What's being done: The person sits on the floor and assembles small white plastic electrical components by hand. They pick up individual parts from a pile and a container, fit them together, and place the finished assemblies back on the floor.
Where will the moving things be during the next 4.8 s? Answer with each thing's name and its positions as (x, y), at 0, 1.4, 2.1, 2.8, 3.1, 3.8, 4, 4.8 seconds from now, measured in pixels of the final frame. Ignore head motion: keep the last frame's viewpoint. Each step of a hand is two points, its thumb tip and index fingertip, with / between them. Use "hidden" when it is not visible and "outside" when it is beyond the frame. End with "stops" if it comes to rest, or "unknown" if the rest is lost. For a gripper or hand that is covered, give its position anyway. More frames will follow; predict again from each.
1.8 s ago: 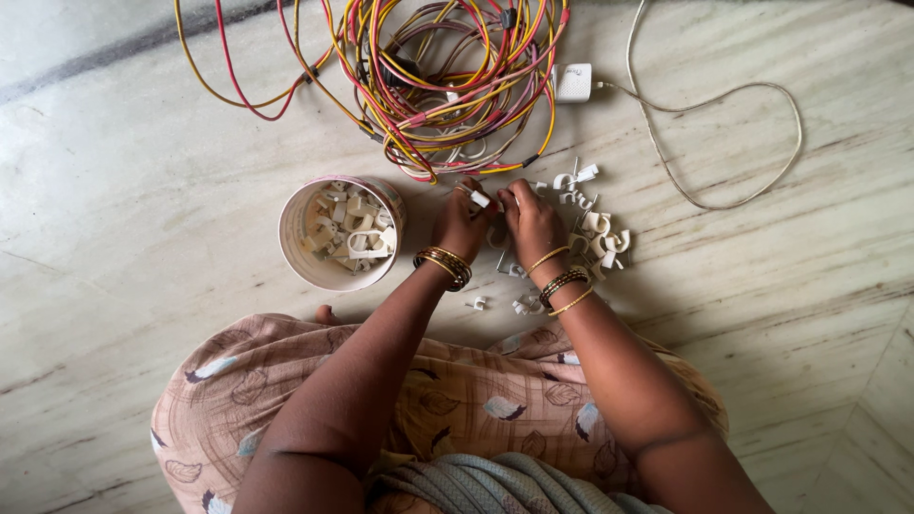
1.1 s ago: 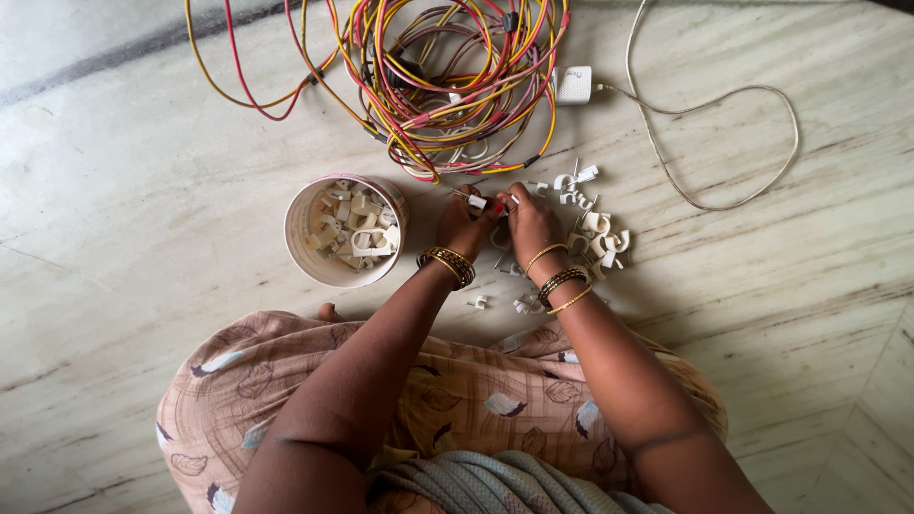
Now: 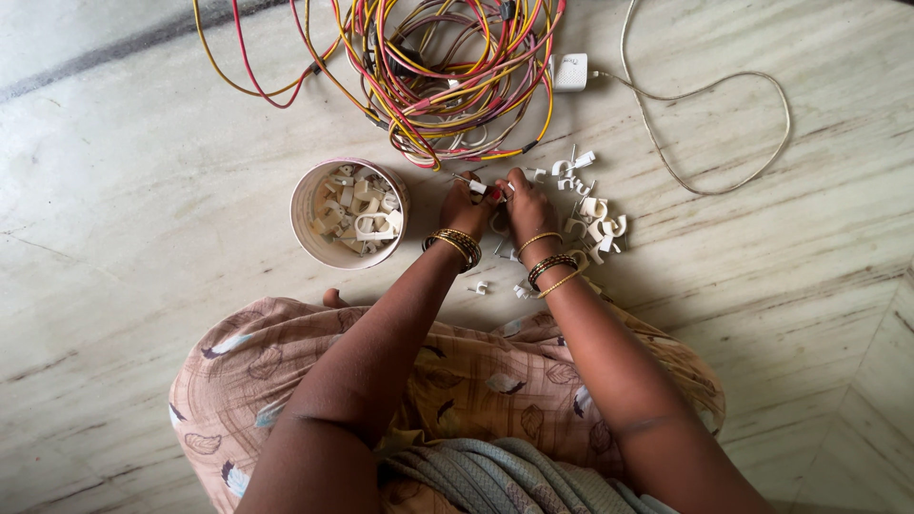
white plastic cable clip with nail: (477, 187) (478, 183) (468, 185) (475, 185) (474, 164) (497, 177) (489, 167) (505, 159)
white plastic cable clip with nail: (508, 188) (506, 186) (505, 188) (508, 187) (524, 176) (518, 165) (508, 165) (530, 157)
left hand: (500, 193)/(482, 188) (501, 189)/(488, 186) (496, 191)/(483, 183) (500, 189)/(482, 190) (494, 168)/(480, 159) (477, 156)/(506, 173) (469, 145)/(496, 165) (483, 144)/(500, 155)
right hand: (499, 180)/(514, 182) (499, 180)/(515, 182) (498, 182)/(517, 182) (501, 181)/(518, 181) (523, 175)/(516, 169) (520, 154)/(514, 151) (521, 162)/(509, 156) (530, 165)/(544, 141)

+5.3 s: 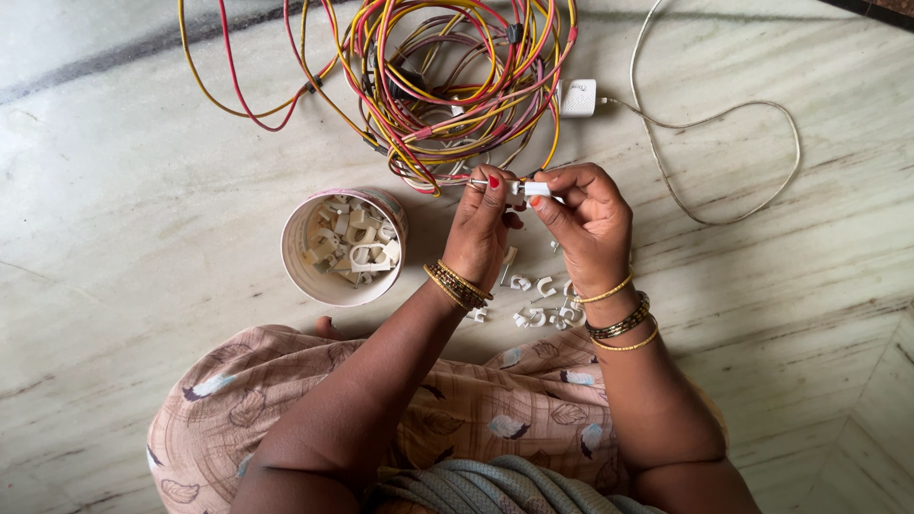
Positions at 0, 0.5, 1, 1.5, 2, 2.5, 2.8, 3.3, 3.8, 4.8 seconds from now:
white plastic cable clip with nail: (516, 190) (511, 192) (499, 190) (508, 184) (521, 183) (525, 194) (521, 201) (524, 191) (495, 176) hidden
white plastic cable clip with nail: (537, 190) (537, 193) (537, 199) (529, 183) (544, 179) (544, 189) (541, 194) (545, 185) (576, 163) hidden
left hand: (494, 178)/(506, 189) (505, 182)/(506, 194) (514, 183)/(511, 194) (490, 169)/(505, 184) (512, 180)/(516, 177) (519, 190)/(520, 189) (515, 197)/(511, 197) (517, 184)/(518, 187) (489, 171)/(497, 170) (494, 201)/(498, 183)
right hand: (536, 201)/(552, 183) (533, 203)/(542, 185) (525, 203)/(530, 189) (533, 195)/(535, 169) (549, 184)/(547, 168) (547, 186)/(540, 180) (539, 193)/(534, 188) (543, 189)/(535, 180) (580, 168)/(564, 160) (524, 205)/(516, 196)

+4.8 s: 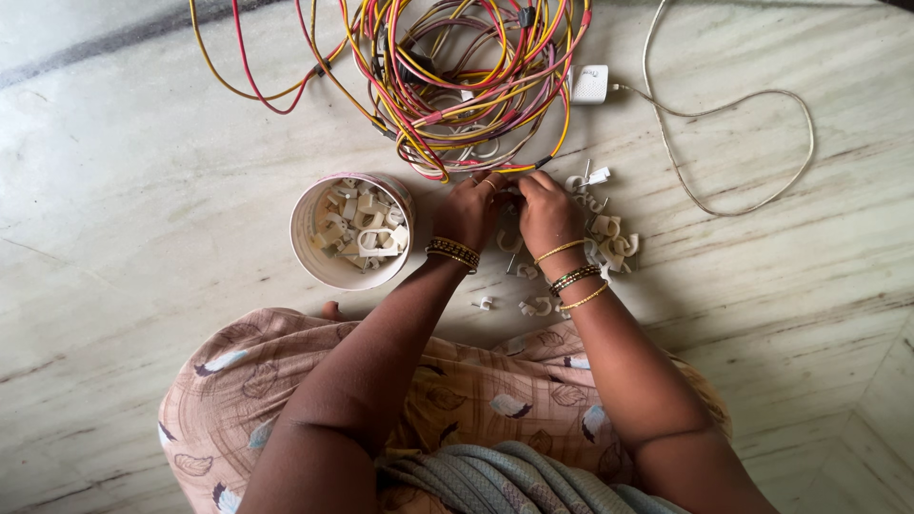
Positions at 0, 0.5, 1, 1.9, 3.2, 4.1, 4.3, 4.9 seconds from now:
left hand: (500, 193)/(504, 176) (495, 191)/(503, 177) (495, 191)/(498, 177) (526, 170)/(535, 153) (519, 165)/(527, 150) (528, 173)/(534, 135) (529, 174)/(535, 142) (536, 174)/(534, 151)
right hand: (530, 197)/(522, 188) (525, 198)/(520, 191) (518, 194)/(517, 190) (560, 174)/(557, 156) (576, 160)/(547, 147) (569, 169)/(567, 160) (566, 169)/(567, 164) (574, 163)/(561, 158)

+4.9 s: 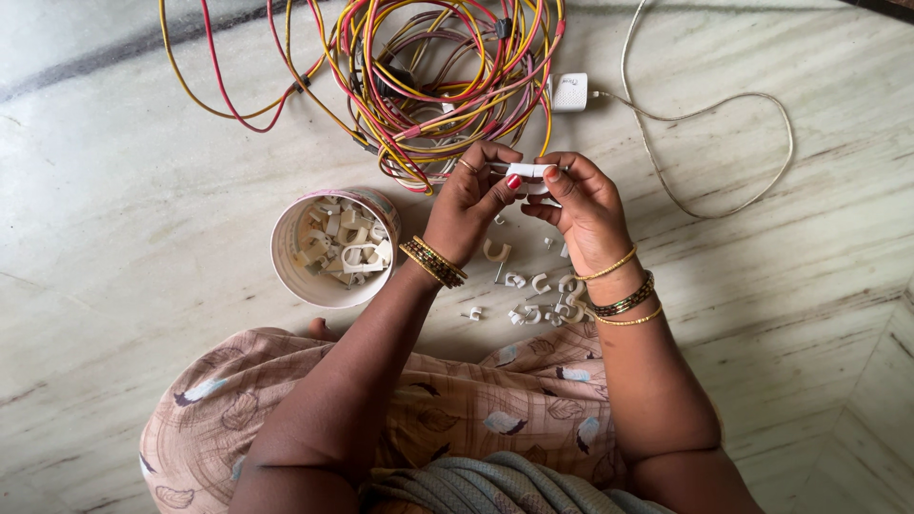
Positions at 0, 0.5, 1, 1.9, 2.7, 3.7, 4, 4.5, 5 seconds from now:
white plastic cable clip with nail: (520, 171) (451, 138) hidden hidden (372, 231) stops
white plastic cable clip with nail: (543, 171) (595, 149) (566, 163) hidden (317, 265) stops
white plastic cable clip with nail: (581, 183) (581, 183) (581, 183) (581, 183) (550, 201) (551, 190) (561, 175) (551, 181) (551, 181)
white plastic cable clip with nail: hidden hidden hidden hidden hidden (515, 202) (523, 182) stops
left hand: (518, 182)/(516, 158) (457, 147)/(451, 135) (515, 187)/(508, 173) (413, 237)/(402, 208) (540, 246)/(525, 185) (519, 210)/(509, 201) (511, 196)/(509, 184) (510, 196)/(510, 182) (518, 199)/(514, 189)
right hand: (555, 170)/(542, 165) (619, 145)/(601, 135) (589, 152)/(579, 147) (518, 215)/(513, 186) (559, 200)/(553, 184) (563, 189)/(571, 176) (565, 184)/(558, 163) (560, 183)/(551, 173) (561, 183)/(554, 171)

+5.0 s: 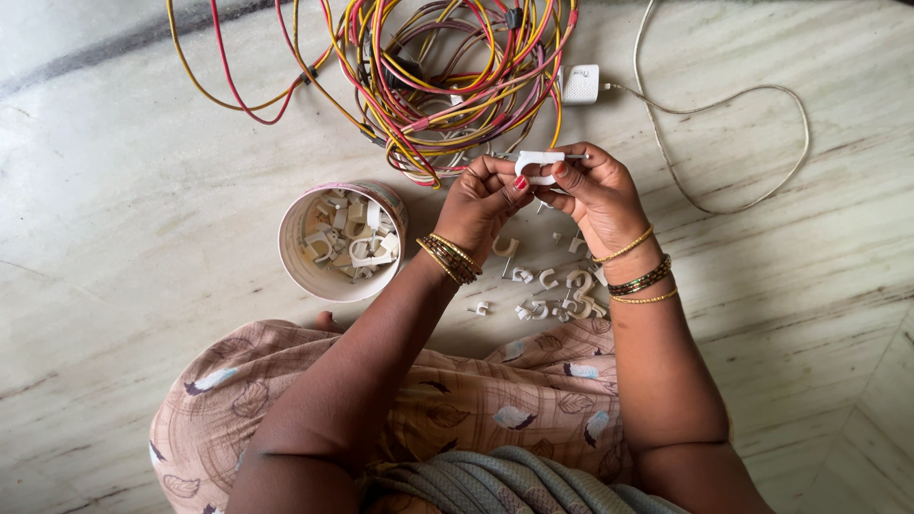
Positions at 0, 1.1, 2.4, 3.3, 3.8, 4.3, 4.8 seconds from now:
white plastic cable clip with nail: (528, 164) (504, 168) (525, 154) stops
left hand: (519, 185)/(516, 174) (522, 180)/(498, 153) (498, 205)/(500, 188) (494, 201)/(503, 182) stops
right hand: (562, 166)/(555, 156) (559, 166)/(545, 151) (506, 207)/(490, 196) (513, 211)/(492, 195) (506, 206)/(490, 194) (509, 207)/(491, 191) (501, 204)/(489, 195)

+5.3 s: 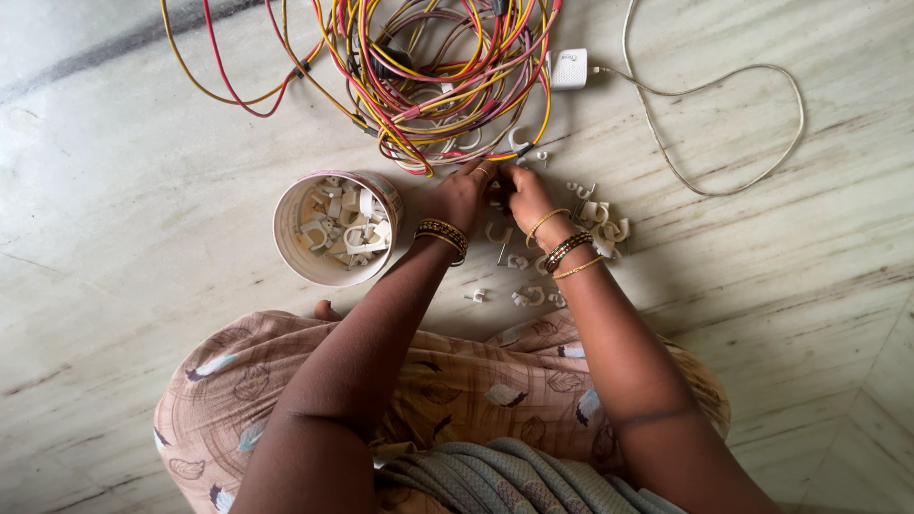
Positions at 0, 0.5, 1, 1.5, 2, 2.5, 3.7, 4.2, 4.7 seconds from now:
white plastic cable clip with nail: hidden hidden hidden (556, 176) (588, 148) (572, 138) (527, 161) (525, 159) (525, 146)
white plastic cable clip with nail: (518, 140) (518, 140) (518, 140) (518, 140) (518, 140) hidden (509, 173) (509, 170) (512, 163)
left hand: (485, 181)/(493, 165) (484, 178)/(494, 162) (480, 176)/(492, 161) (492, 197)/(503, 168) (489, 183)/(513, 152) (498, 188)/(500, 168) (494, 168)/(491, 160) (493, 168)/(491, 163) (493, 162)/(499, 168)
right hand: (501, 192)/(483, 176) (505, 192)/(485, 174) (496, 187)/(483, 176) (556, 175)/(548, 162) (588, 147)/(581, 135) (574, 143)/(580, 111) (532, 166)/(535, 145) (526, 165)/(530, 145) (530, 155)/(523, 132)

